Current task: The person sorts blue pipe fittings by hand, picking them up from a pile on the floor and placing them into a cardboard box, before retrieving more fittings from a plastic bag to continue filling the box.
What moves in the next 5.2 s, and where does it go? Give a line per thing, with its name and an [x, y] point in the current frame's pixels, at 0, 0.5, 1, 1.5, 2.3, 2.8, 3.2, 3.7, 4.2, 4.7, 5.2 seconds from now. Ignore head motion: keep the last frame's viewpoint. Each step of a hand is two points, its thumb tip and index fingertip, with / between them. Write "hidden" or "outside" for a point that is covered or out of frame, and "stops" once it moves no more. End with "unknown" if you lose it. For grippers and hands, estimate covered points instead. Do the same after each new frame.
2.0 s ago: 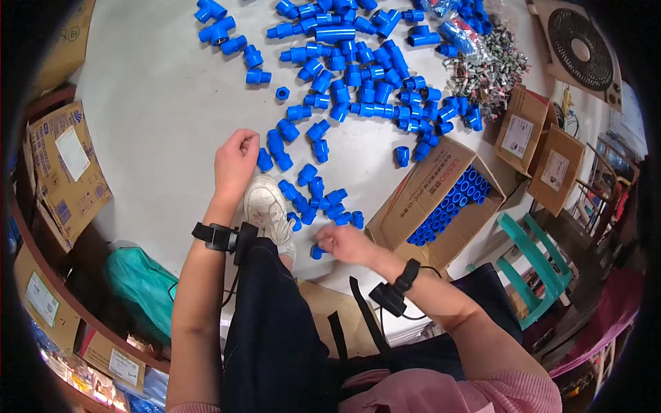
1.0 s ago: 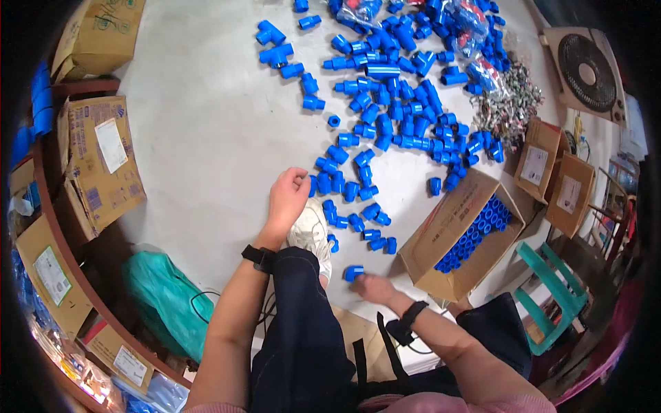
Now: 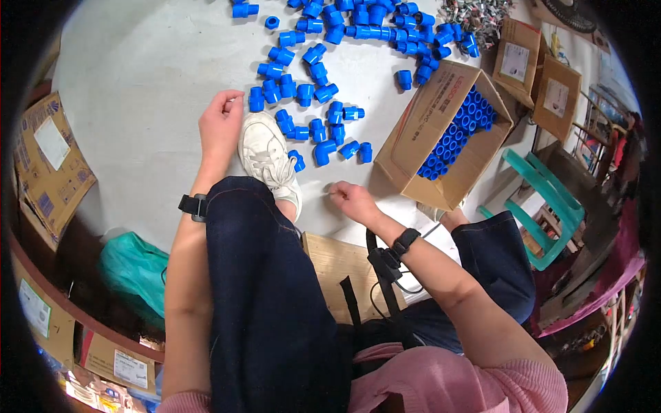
blue elbow pipe fitting: [324, 152] [324, 152] [324, 152] [323, 151] [292, 91] [300, 87] [313, 70] [364, 115] [400, 167] [392, 152] [382, 132]
blue threaded pipe fitting: hidden hidden hidden hidden hidden hidden [424, 20] [421, 112] [480, 164] [477, 134] [478, 136]
left hand: [241, 100]/[242, 96] [272, 94]/[272, 95] [313, 128]/[309, 128] [319, 145]/[316, 141] [319, 89]/[304, 85] [333, 84]/[325, 76] [349, 69]/[348, 56] [406, 132]/[404, 99] [430, 188]/[438, 162] [429, 172]/[438, 148] [413, 150]/[424, 126]
right hand: [335, 195]/[334, 192] [324, 177]/[329, 176] [314, 165]/[327, 166] [314, 159]/[322, 167] [351, 42]/[382, 19] [445, 18]/[442, 9] [429, 28]/[430, 20] [417, 123]/[428, 106] [476, 167]/[483, 164] [474, 137]/[483, 133] [472, 137]/[486, 132]

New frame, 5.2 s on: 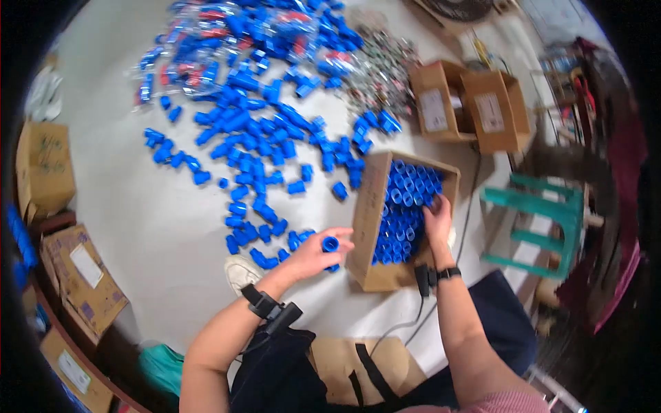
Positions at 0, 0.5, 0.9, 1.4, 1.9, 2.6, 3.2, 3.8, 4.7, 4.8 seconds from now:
blue elbow pipe fitting: [329, 245] [240, 256] [239, 266] [237, 260] [235, 257] stops
bagged blue valve with red handle: hidden [292, 24] [292, 24] [292, 24] [292, 24] [292, 24] [273, 27] [241, 39] [209, 30] [207, 25]
left hand: [341, 257]/[351, 232] [253, 251]/[250, 255] [254, 262]/[249, 264] [251, 256]/[249, 260] stops
right hand: [426, 206]/[438, 194] [370, 189]/[378, 159] [366, 198]/[373, 167] [326, 136]/[333, 107] [324, 115]/[332, 87] [281, 165]/[275, 133] [281, 37]/[275, 9] [250, 34]/[262, 18] [241, 63]/[237, 47] [214, 30]/[210, 6]

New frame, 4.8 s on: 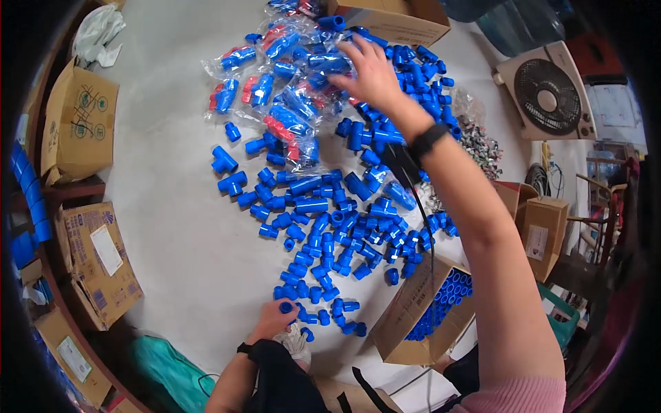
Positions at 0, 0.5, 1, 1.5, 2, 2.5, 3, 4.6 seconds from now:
blue elbow pipe fitting: [286, 308] [286, 309] [276, 273] [236, 198] [266, 212] [241, 232] [235, 267] hidden
bagged blue valve with red handle: [328, 64] [314, 167] [323, 203] [323, 203] [323, 203] [323, 203] [323, 203] hidden
bagged blue valve with red handle: hidden [355, 116] [355, 116] [356, 116] [329, 142] [326, 141] [331, 146] hidden
bagged blue valve with red handle: [302, 151] [302, 151] [302, 151] [235, 147] [226, 161] stops
bagged blue valve with red handle: [286, 124] [278, 168] [275, 176] [275, 176] [275, 176] [275, 176] [275, 176] hidden
bagged blue valve with red handle: [302, 101] [299, 213] [290, 225] [290, 225] [290, 225] [290, 225] [290, 225] hidden
bagged blue valve with red handle: hidden hidden [320, 153] [320, 153] [310, 171] [308, 174] [312, 174] hidden
left hand: [298, 309]/[297, 311] [300, 310]/[299, 312] [297, 275]/[300, 272] [242, 196]/[231, 163] [271, 215]/[265, 191] [250, 228]/[242, 210] [252, 257]/[246, 260] unknown
right hand: [336, 76]/[341, 43] [312, 177]/[316, 153] [381, 138]/[384, 126] [353, 126]/[362, 101] [330, 179]/[324, 162] [334, 187]/[326, 164] [417, 273]/[414, 265] unknown

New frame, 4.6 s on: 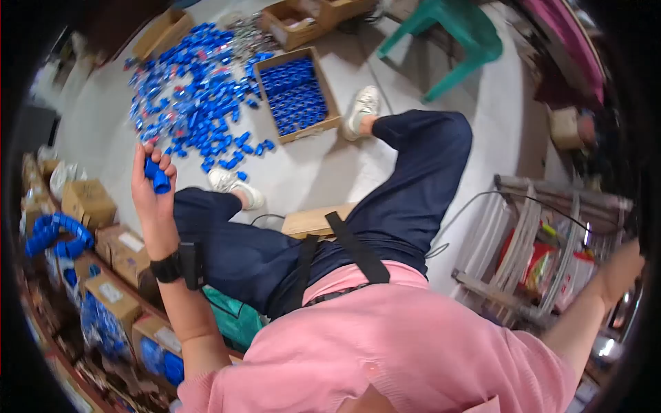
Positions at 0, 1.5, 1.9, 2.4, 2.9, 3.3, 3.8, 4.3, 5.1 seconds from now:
blue elbow pipe fitting: hidden [238, 121] [244, 117] [247, 116] [243, 121] [242, 121] [179, 71] [207, 98] [232, 122]
blue threaded pipe fitting: hidden hidden hidden hidden hidden hidden hidden [245, 55] [249, 74]

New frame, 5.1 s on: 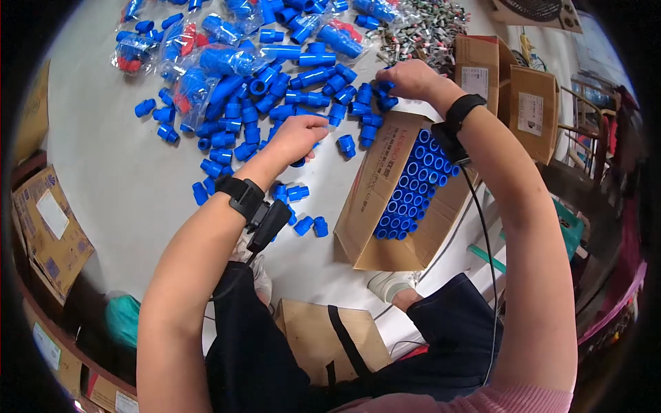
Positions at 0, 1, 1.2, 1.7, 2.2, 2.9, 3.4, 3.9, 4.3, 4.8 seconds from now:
blue elbow pipe fitting: [299, 160] [360, 255] [362, 249] [363, 252] [357, 254] hidden hidden hidden hidden hidden
blue threaded pipe fitting: [383, 87] [425, 227] [438, 214] [452, 192] [449, 183] hidden hidden hidden hidden hidden
bagged blue valve with red handle: [229, 60] [229, 60] [229, 60] [229, 60] [229, 60] [229, 60] [229, 60] [229, 60] [229, 60] [303, 75]
bagged blue valve with red handle: [190, 95] [190, 95] [190, 95] [190, 95] [190, 95] [190, 95] [190, 95] [190, 95] [157, 96] [147, 104]
left hand: [330, 132]/[329, 127] [404, 241]/[401, 226] [406, 231]/[395, 211] [406, 236]/[395, 220] [402, 237]/[394, 223] [309, 127]/[308, 112] [255, 121]/[259, 101] [225, 124]/[223, 100] [192, 102]/[183, 80] [274, 113]/[273, 65]
right hand: [396, 92]/[380, 80] [418, 236]/[428, 222] [432, 219]/[441, 210] [452, 199]/[460, 197] [449, 188]/[454, 184] [461, 197]/[479, 186] [450, 201]/[466, 185] [436, 205]/[447, 190] [435, 208]/[446, 193] unknown

